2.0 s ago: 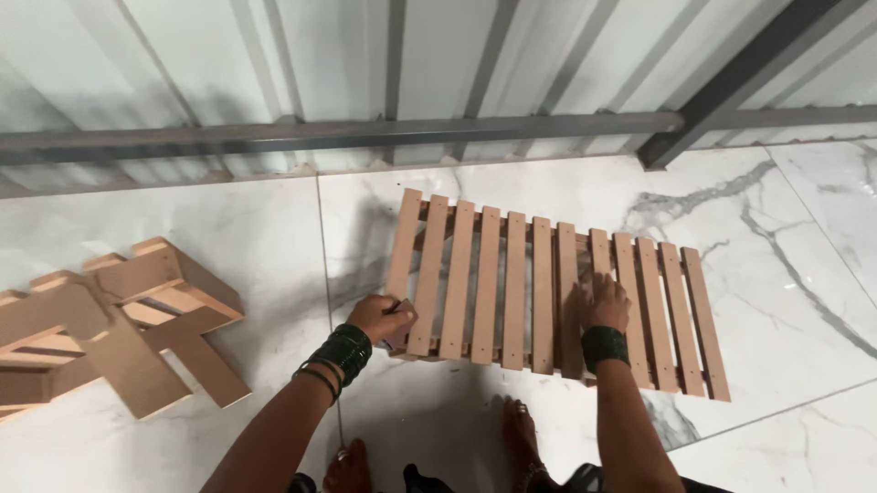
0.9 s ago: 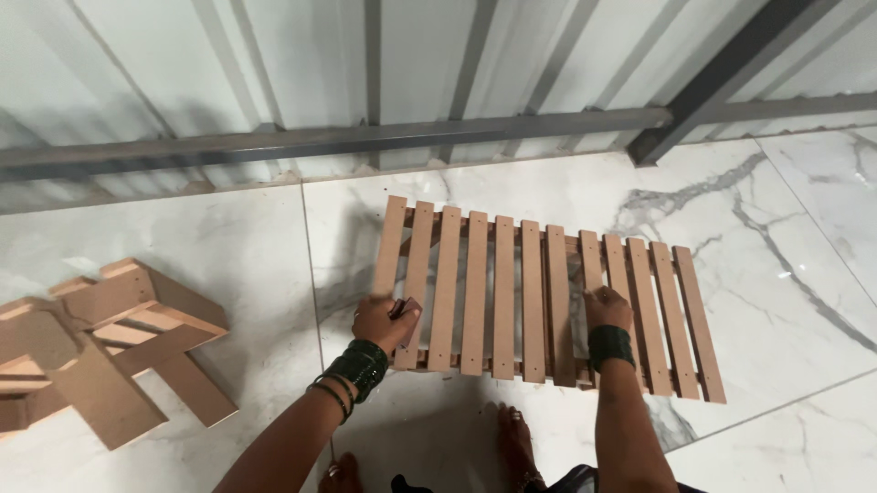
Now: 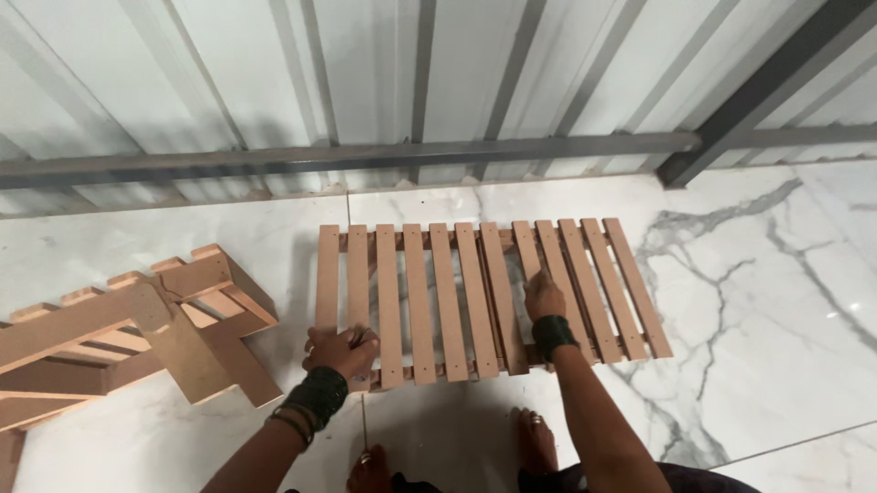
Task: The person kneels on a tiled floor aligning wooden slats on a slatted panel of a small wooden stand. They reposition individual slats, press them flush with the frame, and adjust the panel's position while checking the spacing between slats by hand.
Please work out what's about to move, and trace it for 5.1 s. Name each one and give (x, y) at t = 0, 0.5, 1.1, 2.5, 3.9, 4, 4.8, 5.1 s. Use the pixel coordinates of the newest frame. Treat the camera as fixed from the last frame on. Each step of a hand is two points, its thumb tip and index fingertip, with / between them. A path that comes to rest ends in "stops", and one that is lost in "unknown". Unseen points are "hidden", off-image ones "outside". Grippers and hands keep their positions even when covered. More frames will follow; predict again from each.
small dark sandpaper piece: (364, 345) (403, 289) (494, 301) (530, 250) (511, 261) (521, 308) (528, 341) (516, 285)
left hand: (378, 344)/(361, 337) (408, 283)/(395, 287) (483, 296)/(468, 317) (368, 338)/(362, 316) (358, 330)/(341, 298) (359, 333)/(343, 300) stops
right hand: (518, 272)/(536, 256) (438, 292)/(441, 250) (488, 342)/(493, 250) (539, 256)/(519, 252) (511, 276)/(498, 251) (522, 318)/(515, 317) (534, 347)/(527, 346) (518, 292)/(515, 296)

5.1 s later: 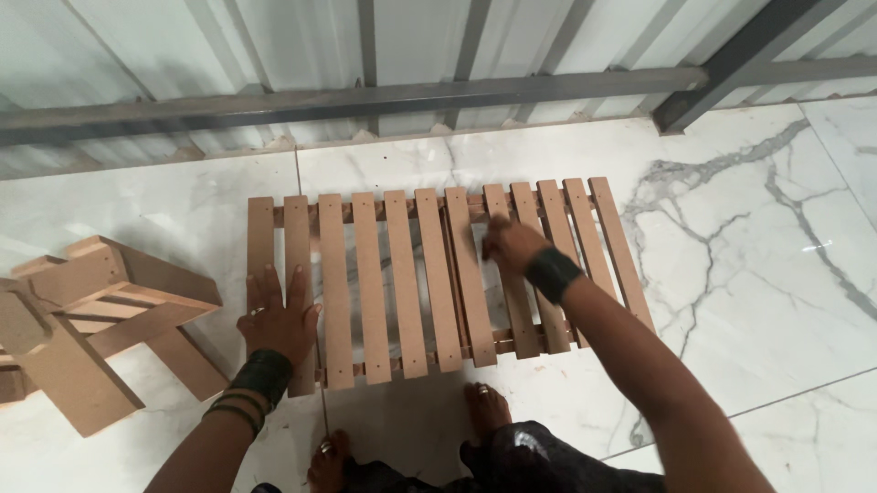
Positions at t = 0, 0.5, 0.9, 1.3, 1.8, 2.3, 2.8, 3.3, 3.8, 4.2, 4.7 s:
small dark sandpaper piece: (488, 245) (500, 310) (486, 241) (492, 287) (497, 303) (483, 236) (481, 241) (497, 313) (490, 266) (481, 241) (502, 277)
left hand: (316, 309)/(298, 272) (318, 308)/(299, 271) (318, 310)/(300, 271) (321, 314)/(303, 270) (326, 360)/(304, 270) stops
right hand: (489, 253)/(487, 257) (505, 320)/(498, 322) (488, 251)/(481, 251) (500, 290)/(486, 291) (504, 302)/(492, 306) (487, 239)/(478, 241) (488, 244)/(476, 242) (503, 311)/(491, 309) (497, 267)/(484, 270) (491, 243)/(474, 246) (518, 282)/(501, 274)

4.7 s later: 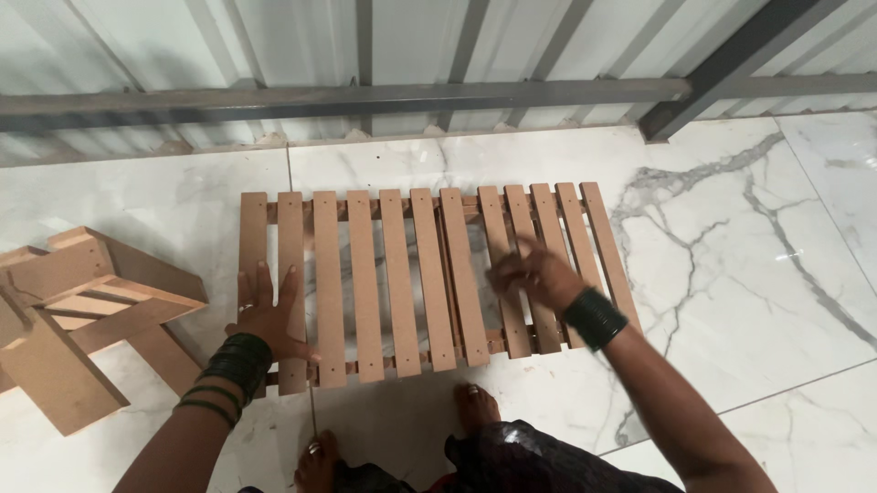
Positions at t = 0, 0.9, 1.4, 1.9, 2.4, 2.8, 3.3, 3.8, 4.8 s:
small dark sandpaper piece: (496, 277) (517, 223) (510, 206) (510, 218) (510, 235) (521, 284) (508, 227) (515, 251) (529, 309)
right hand: (512, 281)/(495, 273) (522, 220)/(529, 198) (510, 204)/(518, 195) (509, 224)/(517, 218) (512, 235)/(513, 236) (514, 278)/(518, 279) (505, 216)/(510, 218) (512, 237)/(512, 241) (525, 323)/(538, 295)

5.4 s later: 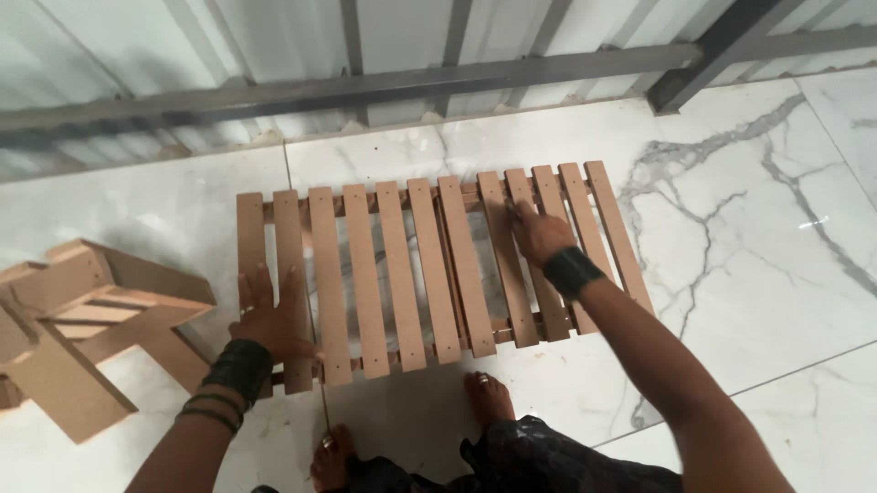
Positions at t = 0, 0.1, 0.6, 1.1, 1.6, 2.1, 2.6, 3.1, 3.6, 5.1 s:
small dark sandpaper piece: (515, 214) (522, 253) (513, 215) (526, 265) (530, 296) (511, 211) (522, 241) (534, 296) (513, 225) (516, 233)
right hand: (513, 223)/(518, 210) (528, 255)/(531, 249) (511, 213)/(515, 207) (528, 263)/(531, 254) (528, 290)/(531, 280) (510, 210)/(512, 195) (530, 235)/(531, 228) (536, 291)/(536, 284) (512, 223)/(518, 218) (514, 232)/(522, 227)

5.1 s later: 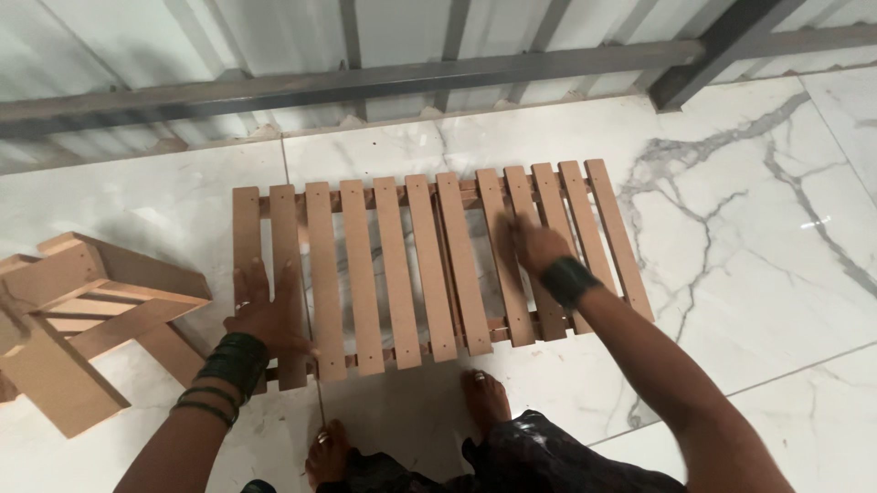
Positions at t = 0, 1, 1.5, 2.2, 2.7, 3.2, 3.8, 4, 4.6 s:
small dark sandpaper piece: (515, 230) (535, 296) (510, 211) (467, 190) (480, 230) (493, 293) (494, 298) (486, 261) (487, 269)
right hand: (513, 229)/(521, 224) (538, 302)/(543, 292) (511, 218)/(514, 206) (469, 195)/(465, 181) (487, 231)/(491, 230) (494, 291)/(492, 289) (497, 296)/(495, 291) (491, 258)/(488, 252) (495, 273)/(487, 259)

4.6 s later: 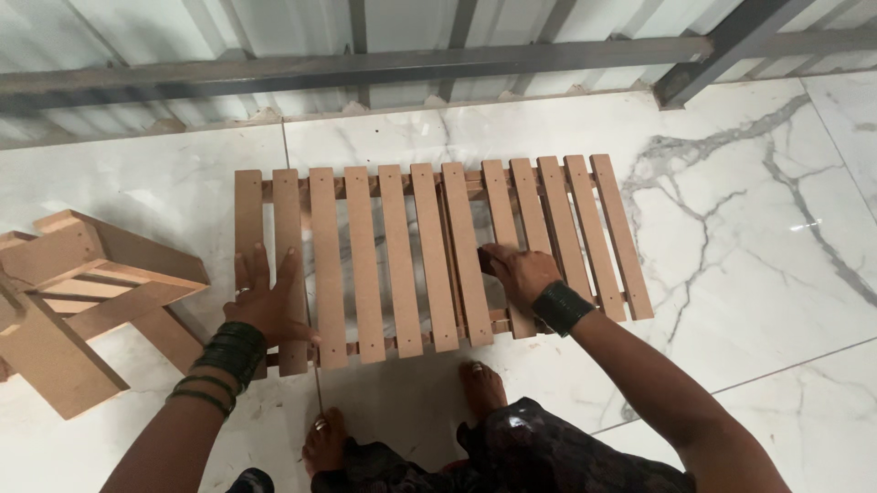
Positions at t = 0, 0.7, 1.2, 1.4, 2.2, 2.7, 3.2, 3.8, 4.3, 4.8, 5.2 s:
small dark sandpaper piece: (488, 260) (550, 201) (555, 242) (543, 194) (548, 200) (562, 286) (554, 262) (543, 211) (549, 233) (563, 283) (556, 247)
left hand: (317, 348)/(294, 252) (317, 345)/(291, 250) (315, 347)/(288, 251) (312, 346)/(287, 250) (313, 349)/(291, 252) (314, 347)/(292, 251) (313, 347)/(289, 251) (349, 295)/(301, 252) (340, 295)/(299, 259) (342, 290)/(304, 257) (344, 287)/(306, 255)
right hand: (497, 264)/(489, 251) (552, 211)/(560, 188) (552, 240)/(556, 230) (538, 181)/(543, 179) (544, 195)/(554, 190) (563, 286)/(567, 281) (551, 261)/(559, 254) (540, 214)/(548, 209) (549, 230)/(556, 224) (561, 278)/(563, 272) (554, 247)/(557, 241)

